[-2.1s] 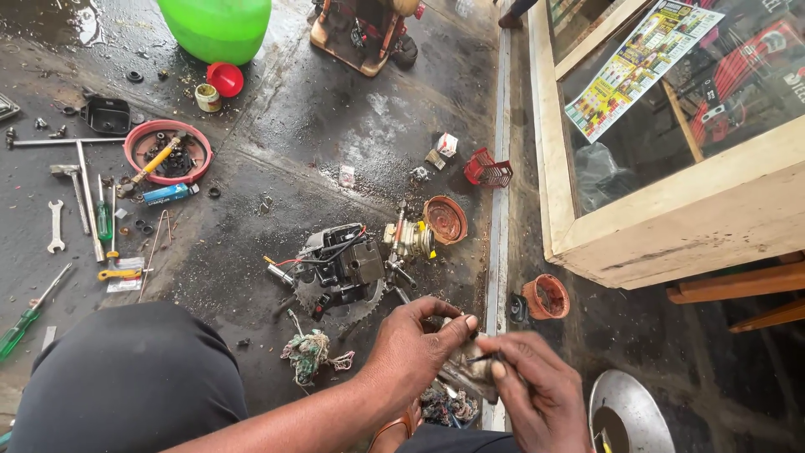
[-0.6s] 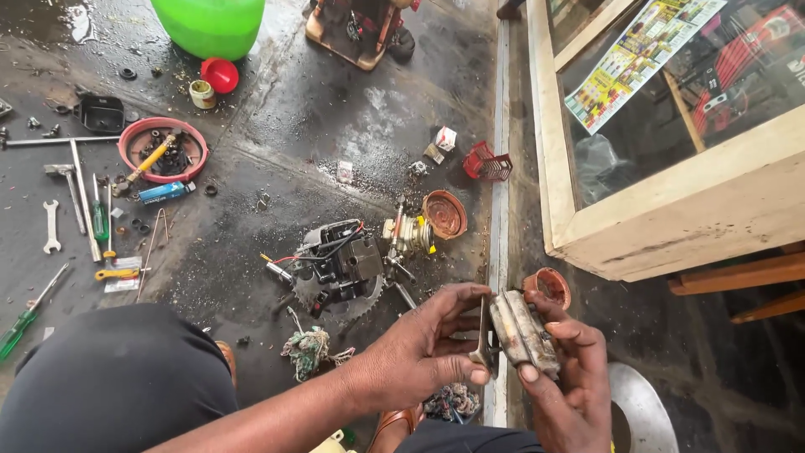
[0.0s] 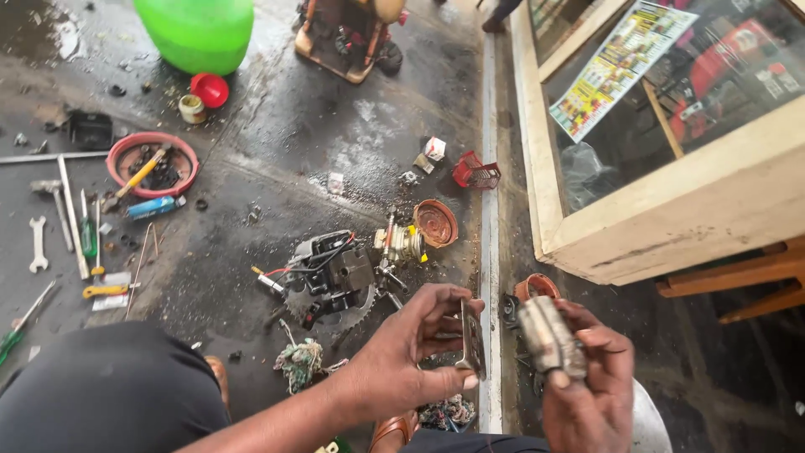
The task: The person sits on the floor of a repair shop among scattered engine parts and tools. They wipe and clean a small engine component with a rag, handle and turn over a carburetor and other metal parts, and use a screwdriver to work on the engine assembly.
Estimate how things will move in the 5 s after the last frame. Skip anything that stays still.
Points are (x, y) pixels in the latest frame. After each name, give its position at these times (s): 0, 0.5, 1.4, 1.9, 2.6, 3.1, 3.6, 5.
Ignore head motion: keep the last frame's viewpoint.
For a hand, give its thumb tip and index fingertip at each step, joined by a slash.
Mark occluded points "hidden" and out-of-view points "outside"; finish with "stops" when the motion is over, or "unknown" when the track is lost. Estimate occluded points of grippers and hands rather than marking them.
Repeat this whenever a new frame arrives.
small metal muffler: (550, 338) (529, 341) (498, 332) (472, 327) (453, 276) (400, 229) (391, 231) hidden
thin metal gasket plate: (472, 340) (484, 344) (471, 332) (452, 336) hidden hidden hidden (407, 449)
small black engine assembly: (330, 276) (330, 276) (330, 276) (330, 276) (330, 276) (394, 195) (402, 200) outside
left hand: (471, 383)/(473, 300) (486, 395)/(491, 303) (478, 380)/(467, 282) (457, 372)/(453, 294) (404, 308)/(386, 229) (390, 270)/(386, 201) (374, 249)/(370, 210) outside/(402, 401)
right hand: (555, 371)/(585, 334) (525, 380)/(568, 350) (543, 365)/(528, 350) (500, 336)/(487, 313) (455, 278)/(453, 263) (400, 232)/(405, 231) (384, 235)/(396, 232) unknown

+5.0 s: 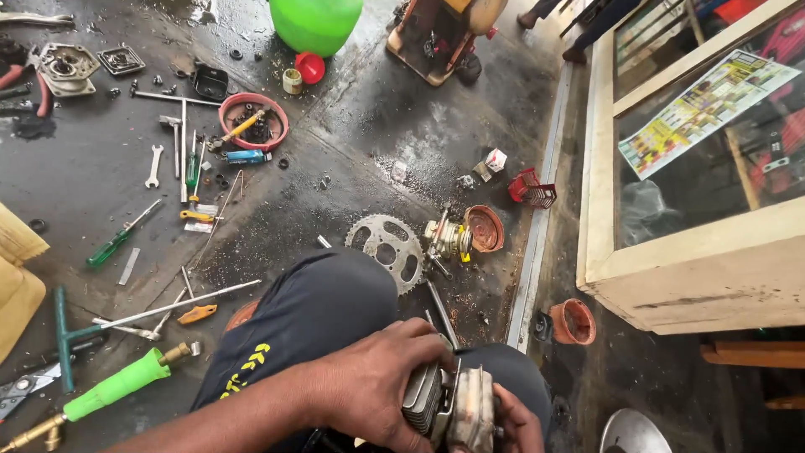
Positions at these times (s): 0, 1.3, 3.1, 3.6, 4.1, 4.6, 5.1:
small metal muffler: hidden (478, 409) (459, 388) (458, 388) (461, 390) (472, 408) (464, 406)
thin metal gasket plate: (450, 403) (441, 405) hidden hidden (440, 398) (426, 398) (426, 403)
small black engine assembly: (418, 403) (364, 378) (355, 353) (347, 358) (347, 359) (349, 357) (343, 363)
left hand: outside/(450, 364) outside/(436, 341) (426, 438)/(466, 351) (424, 441)/(468, 348) (435, 438)/(460, 342) (434, 432)/(462, 357) (429, 448)/(459, 355)

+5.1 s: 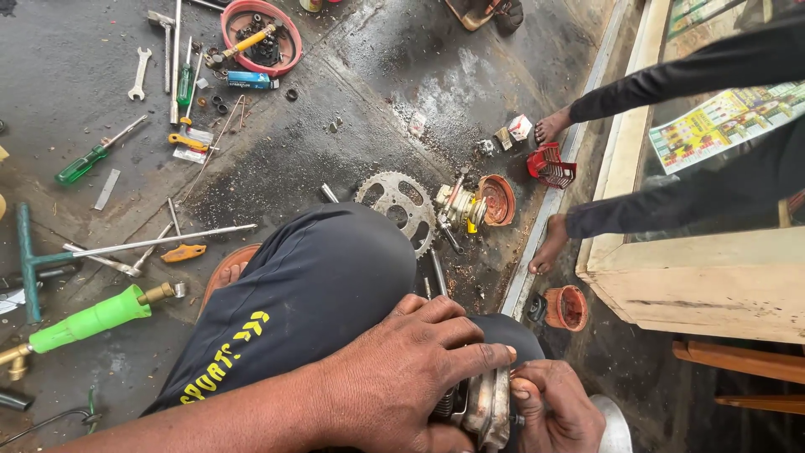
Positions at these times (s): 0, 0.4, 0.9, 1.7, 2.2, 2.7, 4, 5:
small black engine assembly: (441, 408) (439, 406) (448, 413) (449, 425) (451, 423) (449, 418) (442, 421) (438, 413)
left hand: outside/(505, 358) (449, 443)/(501, 353) outside/(512, 324) (457, 404)/(520, 362) (456, 446)/(519, 363) (463, 448)/(507, 368) (469, 452)/(497, 344) (455, 448)/(501, 337)
right hand: (513, 381)/(517, 374) (518, 389)/(521, 375) (522, 396)/(529, 380) (503, 417)/(510, 403) (513, 411)/(517, 400) (519, 412)/(524, 399) (516, 391)/(519, 396) (527, 442)/(529, 422)

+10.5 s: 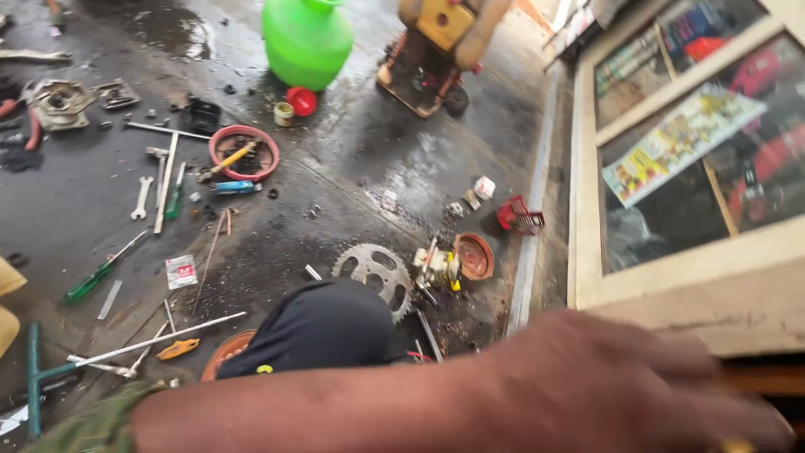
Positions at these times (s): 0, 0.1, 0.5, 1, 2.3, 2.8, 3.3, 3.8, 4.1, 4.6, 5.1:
yellow and black T-handle driver: hidden hidden outside outside hidden (653, 430) outside (667, 447) outside outside (675, 451)
left hand: (700, 450)/(738, 434) (673, 429)/(680, 387) (489, 426)/(486, 425) (466, 422)/(470, 436) outside/(538, 450) (495, 444)/(493, 437) outside/(508, 444) (512, 443)/(494, 437) (506, 446)/(491, 440) (510, 441)/(498, 433) (511, 444)/(503, 439)

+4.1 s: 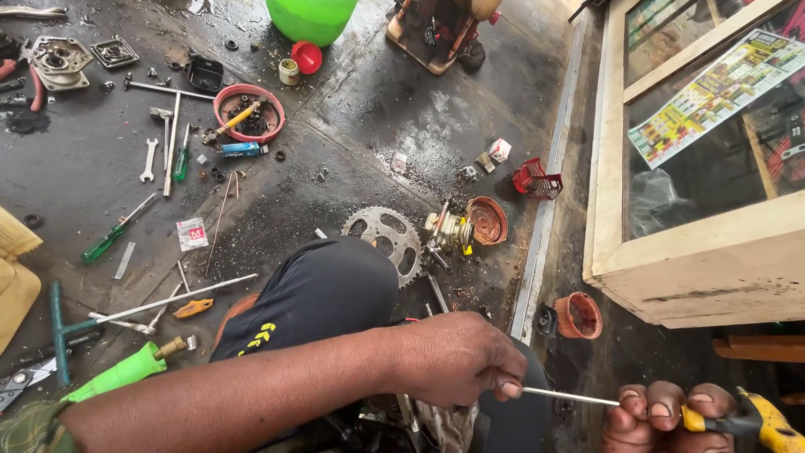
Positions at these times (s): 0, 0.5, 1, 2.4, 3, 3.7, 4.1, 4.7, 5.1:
yellow and black T-handle driver: (692, 419) (693, 413) (696, 406) (693, 406) (693, 408) (692, 409) (694, 404) (685, 396) (693, 399)
left hand: (515, 398)/(500, 393) (519, 393)/(507, 386) (521, 396)/(512, 392) (522, 391)/(520, 383) (522, 392)/(508, 384) (519, 393)/(503, 385) (519, 398)/(510, 382) (507, 391)/(489, 381) (497, 389)/(485, 381)
right hand: (703, 423)/(696, 417) (722, 424)/(703, 395) (720, 421)/(707, 388) (731, 424)/(702, 400) (730, 428)/(703, 398) (712, 429)/(700, 412) (722, 423)/(703, 387) (719, 421)/(691, 393) (719, 424)/(691, 394)

